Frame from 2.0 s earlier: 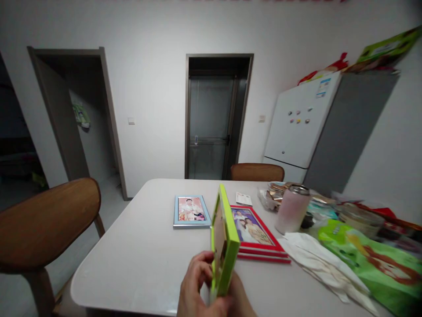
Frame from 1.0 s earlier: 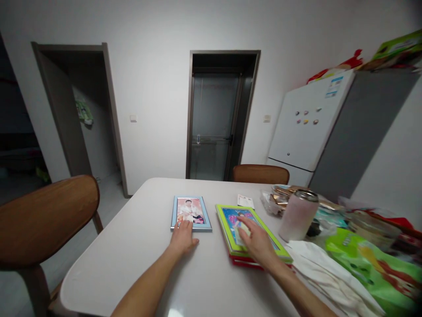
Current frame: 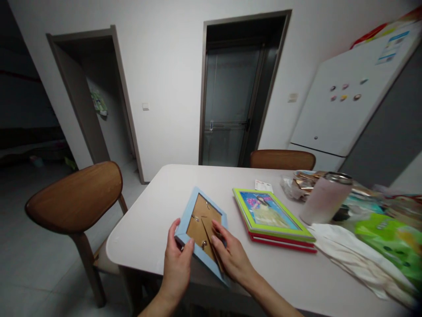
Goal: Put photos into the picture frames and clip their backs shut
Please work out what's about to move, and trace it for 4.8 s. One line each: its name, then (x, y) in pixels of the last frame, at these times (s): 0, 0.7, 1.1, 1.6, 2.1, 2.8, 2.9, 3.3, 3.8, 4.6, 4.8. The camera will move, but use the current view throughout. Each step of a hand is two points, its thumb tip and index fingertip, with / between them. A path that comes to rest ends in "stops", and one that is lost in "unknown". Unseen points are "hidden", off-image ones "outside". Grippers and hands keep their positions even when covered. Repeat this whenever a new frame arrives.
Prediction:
light blue picture frame: (204, 232) (204, 240) (208, 243) (208, 244) (205, 242) (210, 252) (210, 252) (210, 243) (209, 242) (214, 245) (214, 245)
brown backing board with stand: (205, 231) (201, 237) (204, 239) (205, 240) (201, 238) (197, 233) (190, 231) (156, 237) (148, 235) stops
pink portrait photo with cream paper back: hidden hidden hidden hidden hidden hidden hidden (210, 240) (210, 240) (178, 231) (178, 236)
left hand: (191, 237)/(180, 220) (190, 272)/(190, 253) (186, 244)/(188, 231) (187, 235)/(190, 234) (186, 243)/(188, 228) (188, 233)/(185, 224) (180, 230)/(178, 222) (146, 235)/(144, 228) (179, 250)/(182, 234) (162, 235)/(162, 224) (157, 247)/(158, 234)
right hand: (214, 238)/(212, 220) (207, 262)/(202, 254) (228, 239)/(222, 232) (223, 229)/(220, 227) (205, 219)/(201, 213) (210, 245)/(206, 232) (205, 244)/(203, 229) (230, 242)/(231, 228) (230, 242)/(231, 225) (234, 240)/(236, 226) (234, 242)/(235, 230)

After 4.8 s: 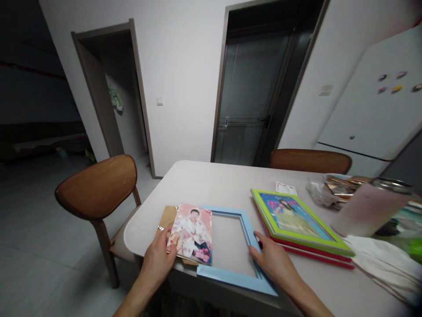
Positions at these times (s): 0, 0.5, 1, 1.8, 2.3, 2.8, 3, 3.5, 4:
brown backing board with stand: (167, 229) (167, 229) (167, 229) (167, 229) (173, 231) (227, 238) (234, 237) (235, 236) (230, 237)
pink portrait photo with cream paper back: (193, 232) (195, 234) (219, 227) (229, 241) (231, 242) hidden hidden hidden hidden
left hand: (173, 241)/(173, 229) (187, 253)/(189, 235) (209, 227)/(211, 220) (217, 268)/(221, 251) (157, 261)/(163, 238) (222, 271)/(221, 245) (227, 268)/(227, 257) (229, 289)/(224, 264) (227, 287)/(223, 266)
right hand: (253, 245)/(253, 232) (210, 234)/(211, 223) (232, 225)/(229, 216) (239, 231)/(241, 226) (175, 259)/(175, 236) (246, 263)/(237, 249) (250, 267)/(241, 250) (246, 237)/(245, 238) (239, 274)/(227, 264)

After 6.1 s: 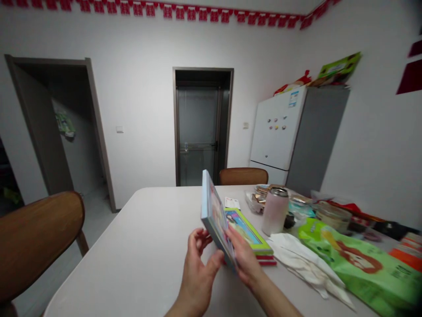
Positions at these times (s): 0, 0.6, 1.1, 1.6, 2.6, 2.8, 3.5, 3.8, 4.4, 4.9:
lime green picture frame: (244, 230) (244, 230) (200, 234) (186, 215) stops
light blue picture frame: (218, 222) (236, 227) (197, 216) (185, 212) (178, 215) (183, 213) (200, 292) (196, 290) (197, 289) (194, 287)
brown backing board with stand: hidden hidden hidden hidden hidden hidden (197, 293) (195, 287) (194, 285) (191, 284)
pink portrait photo with cream paper back: (220, 220) (235, 225) (197, 214) (185, 210) (178, 215) (182, 211) hidden hidden hidden hidden
red picture frame: (262, 257) (262, 257) (201, 239) (184, 235) stops
red picture frame: (264, 263) (264, 263) (202, 243) (182, 239) stops
left hand: (216, 246)/(207, 233) (222, 238)/(218, 229) (184, 219)/(187, 221) (175, 205)/(172, 201) (165, 213)/(176, 234) (171, 234)/(177, 248) outside/(224, 313) outside (171, 297)/(171, 267) (170, 297)/(171, 268)
right hand: (225, 229)/(221, 226) (253, 226)/(250, 228) (213, 220)/(210, 221) (202, 209)/(205, 200) (183, 212)/(183, 228) (182, 230)/(182, 225) (219, 263)/(220, 245) (219, 278)/(217, 255) (212, 269)/(208, 266) (176, 280)/(178, 284)

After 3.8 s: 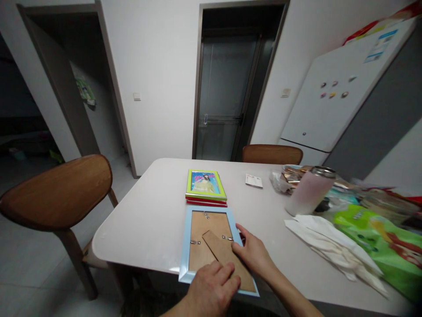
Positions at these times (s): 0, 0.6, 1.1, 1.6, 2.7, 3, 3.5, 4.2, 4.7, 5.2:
light blue picture frame: (213, 247) (213, 246) (210, 244) (210, 243) (210, 241) (211, 243) (214, 243) (224, 245) (231, 243) (225, 242)
brown backing board with stand: (213, 245) (212, 243) (210, 242) (210, 243) (210, 239) (211, 238) (154, 236) (151, 234) stops
pink portrait photo with cream paper back: hidden hidden hidden hidden hidden hidden (213, 240) (217, 237) (190, 233) (190, 234)
left hand: (236, 291)/(242, 281) (189, 248)/(189, 226) (188, 247)/(189, 227) (189, 247)/(190, 225) (191, 244)/(189, 224) (195, 239)/(192, 224) (146, 228)/(146, 227) (236, 263)/(241, 231) (171, 248)/(170, 233) (187, 266)/(197, 240)
right hand: (235, 241)/(234, 223) (229, 233)/(224, 230) (194, 236)/(195, 239) (205, 217)/(201, 214) (216, 256)/(213, 240) (218, 245)/(212, 231) (233, 236)/(233, 222) (236, 228)/(240, 212) (247, 232)/(246, 221) (219, 230)/(216, 219)

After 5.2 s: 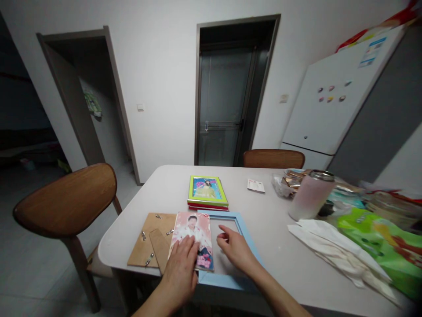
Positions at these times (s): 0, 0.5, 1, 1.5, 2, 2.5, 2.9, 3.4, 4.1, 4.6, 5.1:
brown backing board with stand: (153, 240) (153, 240) (153, 240) (153, 240) (154, 241) (223, 242) (225, 242) (226, 243) (227, 244) (226, 243) (224, 242)
pink portrait photo with cream paper back: (193, 240) (209, 225) (228, 242) (225, 245) (227, 244) hidden hidden hidden hidden hidden hidden
left hand: (190, 272)/(200, 245) (201, 232)/(202, 222) (214, 277)/(216, 252) (189, 275)/(190, 245) (147, 268)/(151, 248) (221, 273)/(223, 259) (228, 293)/(220, 264) (227, 292)/(221, 261) (226, 295)/(220, 259) (225, 294)/(219, 271) (228, 294)/(218, 272)
right hand: (221, 235)/(218, 224) (225, 223)/(221, 215) (237, 228)/(231, 220) (228, 233)/(227, 225) (162, 268)/(159, 240) (247, 268)/(236, 251) (243, 251)/(237, 240) (238, 240)/(240, 243) (243, 248)/(240, 241) (238, 287)/(225, 267) (213, 249)/(206, 243)

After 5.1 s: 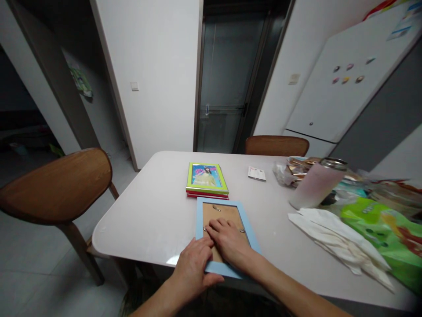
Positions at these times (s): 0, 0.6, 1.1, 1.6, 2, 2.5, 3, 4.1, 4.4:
lime green picture frame: (206, 177) (206, 177) (206, 177) (206, 177) (206, 177) (206, 177) (203, 197) (203, 238) (204, 239)
light blue picture frame: (224, 234) (224, 239) (229, 237) (267, 224) (271, 217) (267, 218) stops
left hand: (225, 283)/(216, 261) (220, 285)/(216, 256) (225, 280)/(227, 260) (263, 240)/(239, 210) (259, 246)/(254, 224) (219, 221)/(214, 206) (191, 203)/(194, 200) (224, 282)/(232, 267) (201, 281)/(197, 253)
right hand: (211, 238)/(204, 232) (215, 205)/(216, 207) (251, 206)/(247, 207) (278, 222)/(279, 212) (284, 212)/(282, 207) (238, 199)/(236, 191) (199, 218)/(197, 211) (224, 234)/(217, 225) (221, 227)/(216, 228)

